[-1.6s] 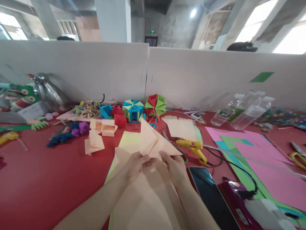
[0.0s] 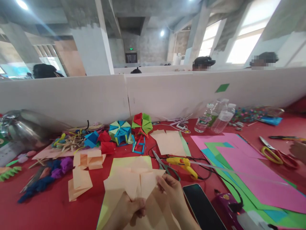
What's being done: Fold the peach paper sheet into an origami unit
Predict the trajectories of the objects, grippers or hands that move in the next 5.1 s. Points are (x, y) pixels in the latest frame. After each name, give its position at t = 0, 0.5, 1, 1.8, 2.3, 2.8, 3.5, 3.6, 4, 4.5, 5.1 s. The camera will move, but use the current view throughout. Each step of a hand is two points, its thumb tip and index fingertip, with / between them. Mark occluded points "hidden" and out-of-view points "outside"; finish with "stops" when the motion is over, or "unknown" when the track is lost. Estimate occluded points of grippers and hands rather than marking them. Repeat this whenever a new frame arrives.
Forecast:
partly folded peach origami paper: (141, 182) (144, 190) (141, 171) (141, 178) (141, 172) (142, 174) (140, 176) (143, 178) (141, 173) (141, 171) (138, 172)
left hand: (147, 197)/(144, 207) (139, 192)/(137, 184) (137, 165)/(130, 176) (138, 169)/(137, 173) (133, 169)/(131, 172) (135, 176)/(136, 178) (132, 170)/(137, 169) (134, 174)/(139, 172) (132, 170)/(135, 169) (134, 169)/(131, 178) (132, 170)/(128, 179)
right hand: (156, 176)/(160, 188) (151, 181)/(154, 188) (138, 183)/(144, 159) (139, 183)/(139, 168) (147, 177)/(150, 161) (147, 176)/(147, 176) (149, 175)/(147, 176) (150, 173)/(147, 173) (145, 177)/(145, 174) (145, 178)/(144, 176) (143, 180)/(142, 187)

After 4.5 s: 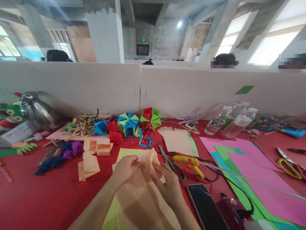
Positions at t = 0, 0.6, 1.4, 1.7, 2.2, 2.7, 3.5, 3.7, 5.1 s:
partly folded peach origami paper: (149, 165) (146, 165) (147, 170) (147, 172) (148, 169) (150, 175) (149, 181) (145, 180) (150, 142)
left hand: (142, 161)/(139, 170) (140, 162)/(136, 170) (144, 165)/(140, 175) (145, 166)/(142, 177) (142, 164)/(143, 171) (149, 175)/(148, 181) (149, 175)/(150, 178) (145, 171)/(149, 175) (137, 154)/(129, 138)
right hand: (153, 171)/(152, 170) (151, 173)/(149, 179) (148, 175)/(146, 175) (147, 174)/(149, 176) (148, 173)/(150, 163) (155, 167)/(151, 163) (156, 167)/(150, 167) (149, 175)/(148, 170) (162, 142)/(161, 147)

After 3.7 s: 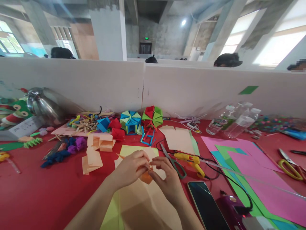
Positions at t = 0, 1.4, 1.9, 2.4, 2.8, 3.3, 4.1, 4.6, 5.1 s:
partly folded peach origami paper: (148, 175) (153, 138) (148, 144) (147, 149) (146, 144) (146, 147) (148, 148) (149, 148) (149, 143)
left hand: (148, 166)/(151, 170) (141, 149)/(132, 134) (143, 146)/(145, 148) (147, 153)/(147, 157) (141, 148)/(145, 149) (139, 147)/(143, 149) (149, 155)/(151, 157) (150, 157)/(149, 160) (149, 154)/(146, 158)
right hand: (151, 171)/(151, 166) (165, 139)/(164, 144) (161, 151)/(159, 146) (162, 155)/(158, 148) (160, 154)/(160, 149) (155, 150)/(160, 138) (153, 149)/(156, 150) (156, 147)/(158, 153) (161, 145)/(162, 130)

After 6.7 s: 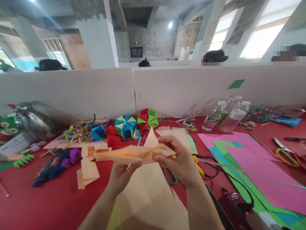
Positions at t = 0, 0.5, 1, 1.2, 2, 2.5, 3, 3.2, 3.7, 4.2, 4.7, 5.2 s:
partly folded peach origami paper: (139, 153) (142, 150) (145, 145) (145, 146) (143, 149) (140, 147) (141, 151) (140, 150) (141, 153) stops
left hand: (139, 162)/(140, 166) (142, 161)/(143, 169) (144, 163)/(141, 166) (144, 163)/(144, 164) (145, 165)/(144, 156) (142, 161)/(144, 158) (148, 166)/(148, 163) (144, 165)/(145, 169) (140, 165)/(141, 167) (140, 165)/(140, 166) (141, 167)/(140, 170) (143, 168)/(142, 164)
right hand: (153, 156)/(158, 141) (154, 155)/(155, 141) (156, 145)/(161, 152) (155, 146)/(159, 151) (153, 148)/(159, 148) (154, 154)/(153, 146) (152, 148)/(158, 152) (152, 149)/(157, 157) (150, 156)/(159, 164) (147, 156)/(153, 163) (146, 154)/(156, 163) (148, 155)/(153, 160)

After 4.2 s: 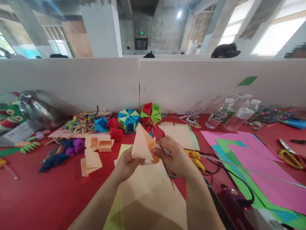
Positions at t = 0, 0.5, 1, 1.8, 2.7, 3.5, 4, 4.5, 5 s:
partly folded peach origami paper: (145, 146) (145, 147) (144, 146) (140, 144) (134, 144) (140, 149) (137, 153) (144, 181) (142, 190)
left hand: (144, 157)/(144, 158) (145, 160)/(144, 162) (147, 160)/(146, 156) (144, 152)/(146, 152) (146, 156)/(147, 152) (142, 159)/(145, 147) (134, 147)/(140, 146) (133, 181)/(132, 159) (137, 187)/(137, 182)
right hand: (152, 149)/(157, 156) (150, 147)/(161, 156) (152, 148)/(157, 153) (148, 151)/(149, 142) (149, 154)/(148, 149) (149, 152)/(151, 153) (147, 164)/(146, 156) (158, 197)/(157, 195) (152, 200)/(150, 199)

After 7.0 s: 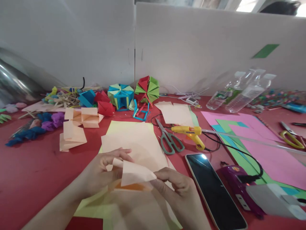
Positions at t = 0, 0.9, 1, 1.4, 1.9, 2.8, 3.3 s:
partly folded peach origami paper: (134, 176) outside outside (119, 203) (128, 165) (129, 171) (133, 172)
left hand: (130, 171)/(132, 174) (118, 228)/(122, 222) (119, 225)/(122, 220) (127, 182)/(128, 184) (128, 152)/(126, 155) (131, 159)/(127, 163) (130, 163)/(132, 162)
right hand: (151, 179)/(149, 180) outside outside (137, 187)/(133, 176) (140, 166)/(138, 169) (144, 172)/(143, 178) (143, 174)/(140, 173)

